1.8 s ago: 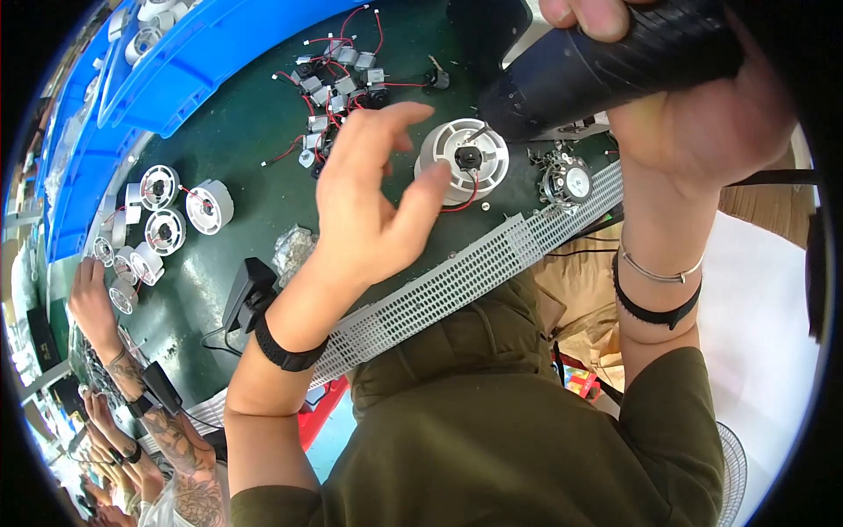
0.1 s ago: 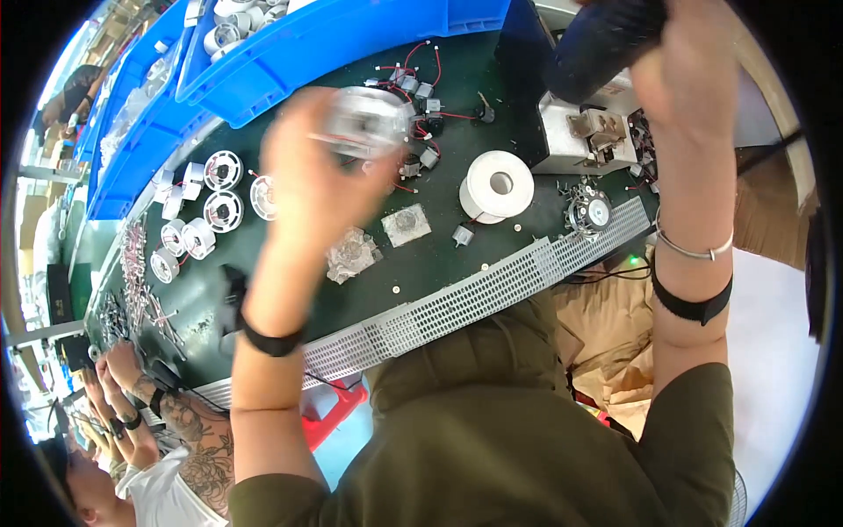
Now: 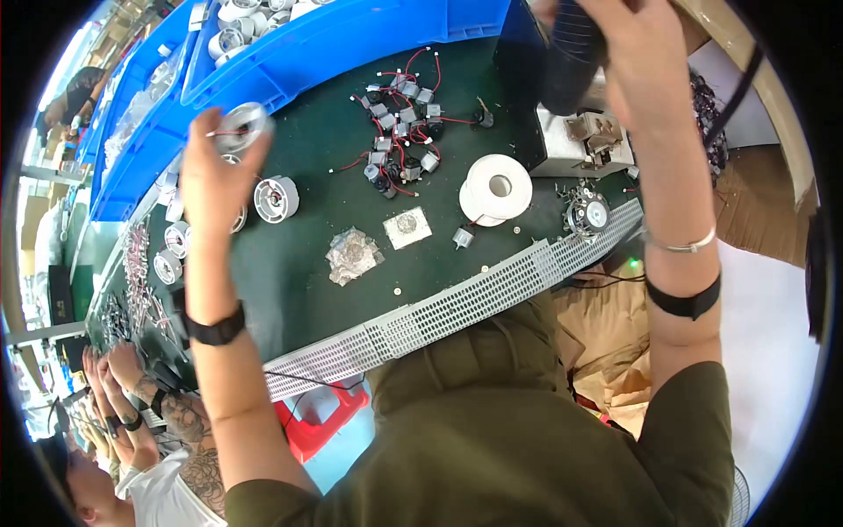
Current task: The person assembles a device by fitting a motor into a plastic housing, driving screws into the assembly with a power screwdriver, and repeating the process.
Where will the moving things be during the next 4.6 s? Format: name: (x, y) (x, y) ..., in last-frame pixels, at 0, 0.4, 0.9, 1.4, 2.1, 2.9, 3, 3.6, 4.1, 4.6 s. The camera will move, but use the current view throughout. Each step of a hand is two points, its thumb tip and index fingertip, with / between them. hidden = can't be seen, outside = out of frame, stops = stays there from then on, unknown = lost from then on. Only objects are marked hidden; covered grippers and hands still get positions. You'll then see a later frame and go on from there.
black power screwdriver: (574, 53) outside outside outside outside (651, 96) (650, 106) (647, 119) (673, 140) (610, 115)
round white plastic housing: hidden hidden (309, 2) (492, 189) (500, 185) (484, 186) (484, 188) (484, 193) (491, 188) (498, 186)
small motor with red wire: hidden hidden (425, 129) (538, 150) (498, 183) (482, 184) (482, 185) (482, 190) (489, 186) (496, 185)
left hand: (263, 134)/(219, 110) (187, 112)/(155, 101) (309, 13)/(284, 6) (489, 143)/(475, 182) (508, 216)/(488, 140) (491, 222)/(495, 186) (485, 220)/(489, 186) (485, 226)/(489, 192) (493, 220)/(493, 188) (500, 219)/(499, 188)
right hand: outside (479, 128)/(475, 127) (436, 146)/(428, 119) (548, 167)/(543, 127) (511, 169)/(514, 136) unknown

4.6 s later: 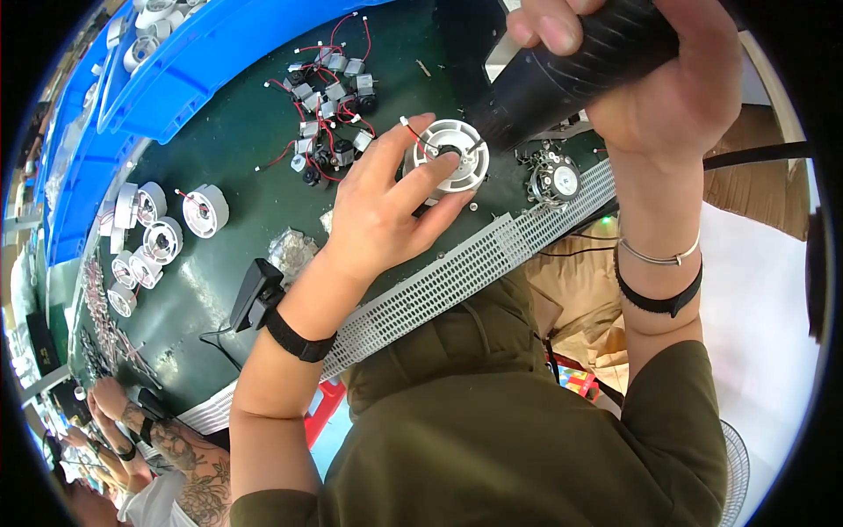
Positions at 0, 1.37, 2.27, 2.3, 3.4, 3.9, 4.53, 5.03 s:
black power screwdriver: (580, 69) (606, 69) (584, 68) (584, 68) outside outside stops
round white plastic housing: (450, 155) (453, 157) (457, 157) (457, 157) (189, 164) (154, 171) stops
round white plastic housing: hidden hidden hidden hidden hidden hidden outside (460, 154)
small motor with red wire: (448, 155) hidden (455, 156) (455, 156) hidden hidden hidden (150, 173)
small motor with red wire: (408, 226) (408, 226) (408, 226) (408, 226) (408, 226) (399, 220) (386, 212) (535, 93)
left hand: (456, 193)/(451, 159) (464, 167)/(461, 152) (445, 195)/(455, 156) (446, 195)/(456, 156) (196, 169)/(181, 155) (153, 160)/(139, 142) outside (448, 194)/(441, 153)

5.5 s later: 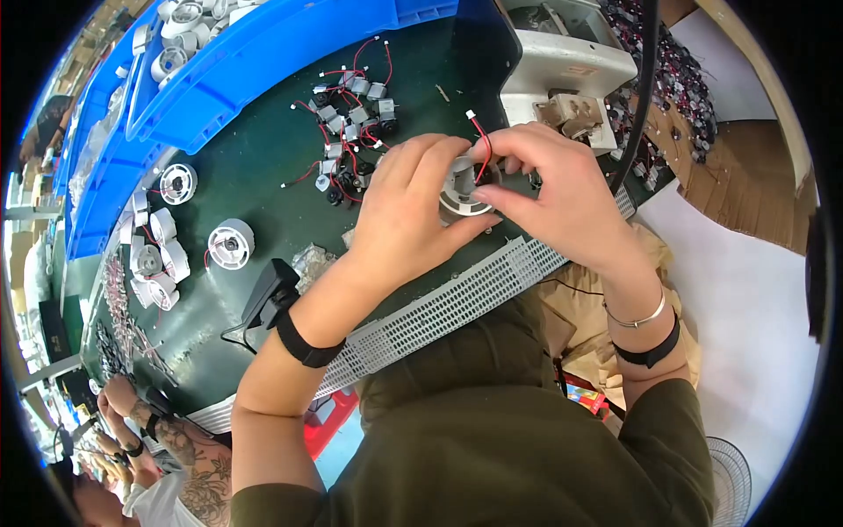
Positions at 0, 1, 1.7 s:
left hand: (474, 211)/(466, 145) (466, 217)/(464, 179) (457, 223)/(458, 183)

